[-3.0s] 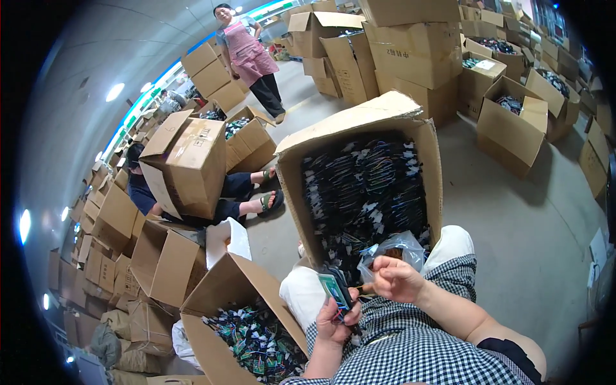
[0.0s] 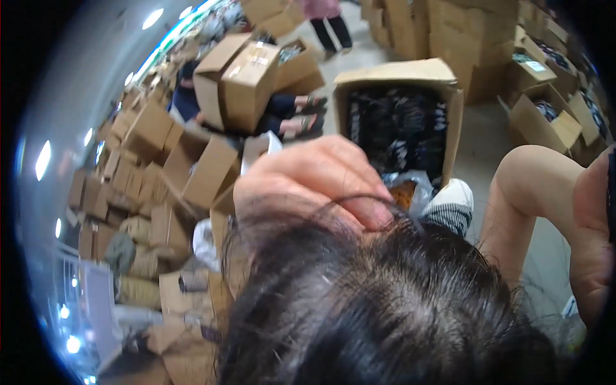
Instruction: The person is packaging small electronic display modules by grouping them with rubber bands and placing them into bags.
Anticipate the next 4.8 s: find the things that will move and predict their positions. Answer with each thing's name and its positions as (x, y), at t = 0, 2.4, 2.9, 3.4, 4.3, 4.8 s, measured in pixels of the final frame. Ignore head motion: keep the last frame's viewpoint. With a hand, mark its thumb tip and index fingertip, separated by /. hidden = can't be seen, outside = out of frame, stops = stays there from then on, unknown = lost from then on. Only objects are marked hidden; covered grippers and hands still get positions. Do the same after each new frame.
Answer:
pair of black display modules with wires: hidden hidden hidden (409, 111) (389, 109) (376, 151)

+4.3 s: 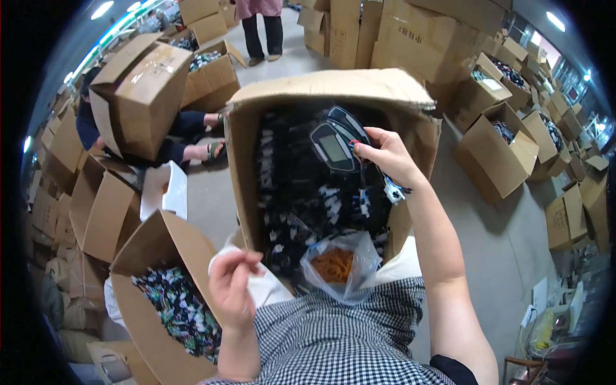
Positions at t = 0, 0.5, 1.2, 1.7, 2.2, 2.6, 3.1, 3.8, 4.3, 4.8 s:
pair of black display modules with wires: (339, 142) (306, 216) (271, 229) (308, 243) (267, 273) (275, 281) (318, 281) (284, 275) (271, 301) (199, 294)
orange rubber band: hidden hidden hidden hidden hidden hidden hidden (337, 300) (300, 283) hidden
left hand: (242, 266)/(243, 248) (270, 236)/(267, 232) (262, 247)/(263, 225) (301, 257)/(294, 230) (260, 287)/(269, 276) (266, 291)/(271, 282) (304, 288)/(310, 275) (270, 285)/(284, 284) (266, 315)/(272, 304) (197, 309)/(195, 303)
right hand: (355, 148)/(351, 139) (310, 230)/(308, 226) (282, 266)/(282, 246) (310, 243)/(313, 206) (339, 267)/(339, 265) (346, 271)/(345, 271) (333, 278)/(334, 273) (385, 302)/(360, 254) (326, 266)/(315, 247) (351, 230)/(346, 217)

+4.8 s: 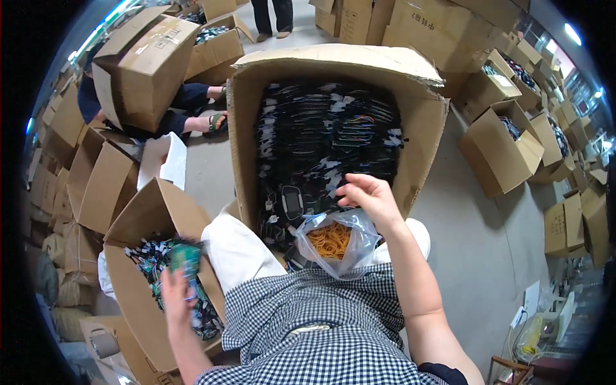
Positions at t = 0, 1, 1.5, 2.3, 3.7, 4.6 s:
pair of black display modules with wires: hidden hidden (268, 240) (288, 273) (306, 246) (290, 269)
orange rubber band: hidden hidden hidden hidden (331, 241) (294, 244)
left hand: (181, 275)/(180, 269) (199, 265)/(196, 257) (261, 249)/(273, 232) (301, 288)/(286, 250) (292, 255)/(299, 236) (307, 297)/(302, 277)
right hand: (346, 192)/(341, 179) (354, 119)/(334, 104) (279, 253)/(286, 209) (290, 256)/(291, 245) (329, 242)/(330, 238) (286, 244)/(278, 211)

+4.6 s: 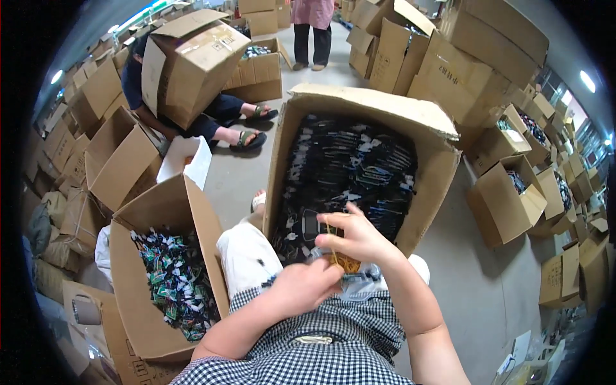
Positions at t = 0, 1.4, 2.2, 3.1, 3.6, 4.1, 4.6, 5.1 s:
pair of black display modules with wires: hidden (374, 138) (300, 235) (272, 241) (286, 254) (308, 267) (289, 250) (277, 266)
orange rubber band: hidden hidden hidden hidden (331, 263) (325, 268) (337, 279) (339, 249)
left hand: (332, 288)/(331, 270) (241, 223)/(241, 213) (298, 245)/(294, 223) (270, 252)/(269, 247) (281, 266)/(283, 261) (296, 275)/(308, 267) (277, 263)/(289, 253) (276, 286)/(280, 271)
right hand: (324, 239)/(321, 213) (376, 148)/(376, 128) (304, 257)/(308, 238) (332, 269)/(334, 266) (337, 267)/(339, 265) (330, 268)/(328, 265) (403, 284)/(375, 255) (343, 258)/(330, 235)

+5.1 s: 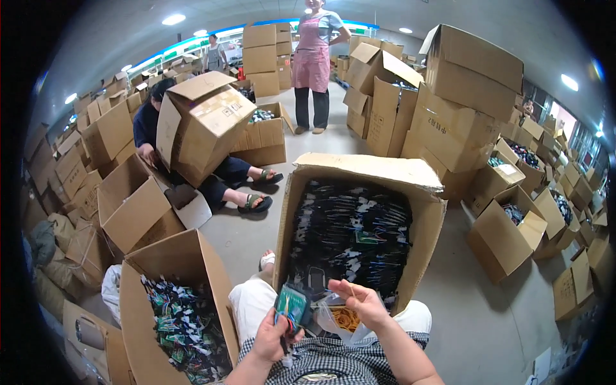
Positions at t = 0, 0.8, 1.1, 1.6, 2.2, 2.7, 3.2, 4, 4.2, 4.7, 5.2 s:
black display module with wires: (317, 280) (317, 280) (318, 279) (298, 275) (327, 259) (339, 269) (313, 284) (286, 286) (283, 290) (297, 295) (303, 309)
black display module with wires: hidden hidden hidden (366, 231) (339, 260) (356, 262) (332, 274) (312, 285) (314, 288) (330, 294) (333, 306)
orange rubber band: hidden hidden hidden hidden hidden hidden hidden hidden hidden (353, 295) (341, 303)
left hand: (291, 321)/(294, 310) (222, 298)/(214, 286) (317, 267)/(315, 250) (302, 263)/(296, 259) (323, 282)/(316, 279) (335, 320)/(329, 293) (323, 293)/(305, 262) (298, 289)/(302, 287) (303, 296)/(308, 290) (315, 301)/(322, 298) (315, 310)/(326, 306)
right hand: (344, 298)/(334, 282) (370, 230)/(368, 215) (368, 231)/(367, 223) (372, 238)/(374, 222) (344, 261)/(336, 257) (350, 267)/(348, 260) (328, 291)/(336, 269) (350, 308)/(352, 307) (355, 306)/(356, 305) (357, 297)/(357, 293) (348, 298)/(346, 295)

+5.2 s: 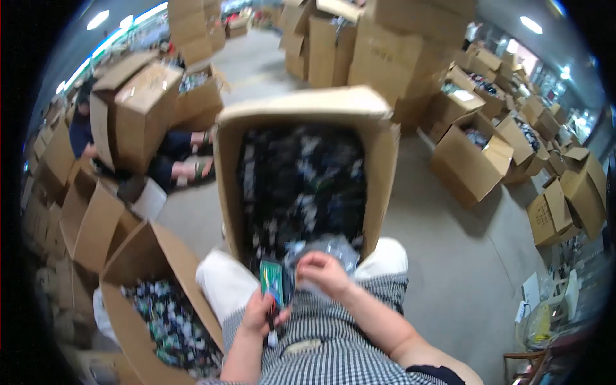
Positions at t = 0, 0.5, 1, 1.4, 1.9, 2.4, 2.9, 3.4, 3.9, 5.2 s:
black display module with wires: (271, 281) (247, 266) (254, 289) (233, 286) hidden hidden hidden hidden hidden hidden
black display module with wires: (287, 282) (261, 266) (260, 274) (241, 277) hidden hidden hidden hidden hidden hidden
pair of black display modules with wires: hidden hidden hidden hidden hidden hidden (319, 224) (310, 255) (320, 232) (290, 254)
orange rubber band: (296, 275) (290, 270) (283, 265) hidden hidden hidden hidden hidden hidden hidden
left hand: (267, 292)/(281, 282) (245, 277)/(253, 265) (258, 303)/(254, 280) (231, 301)/(222, 287) (191, 299)/(183, 292) (227, 277)/(222, 266) (279, 244)/(316, 244) (297, 247)/(297, 237) (330, 245)/(312, 223) (285, 264)/(292, 259)
right hand: (302, 268)/(300, 264) (337, 285)/(308, 267) (290, 256)/(282, 237) (301, 239)/(297, 229) (343, 193)/(343, 182) (354, 176)/(350, 170) (327, 248)/(322, 240) (309, 262)/(313, 246) (339, 239)/(329, 224) (335, 255)/(337, 256)

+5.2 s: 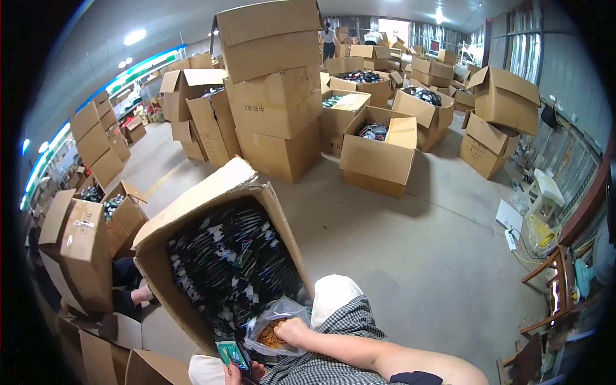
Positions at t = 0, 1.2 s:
pair of black display modules with wires: (232, 355) (211, 364)
left hand: (231, 364)/(237, 357) (213, 371)/(228, 367)
right hand: (281, 334)/(284, 333) (293, 381)/(287, 384)

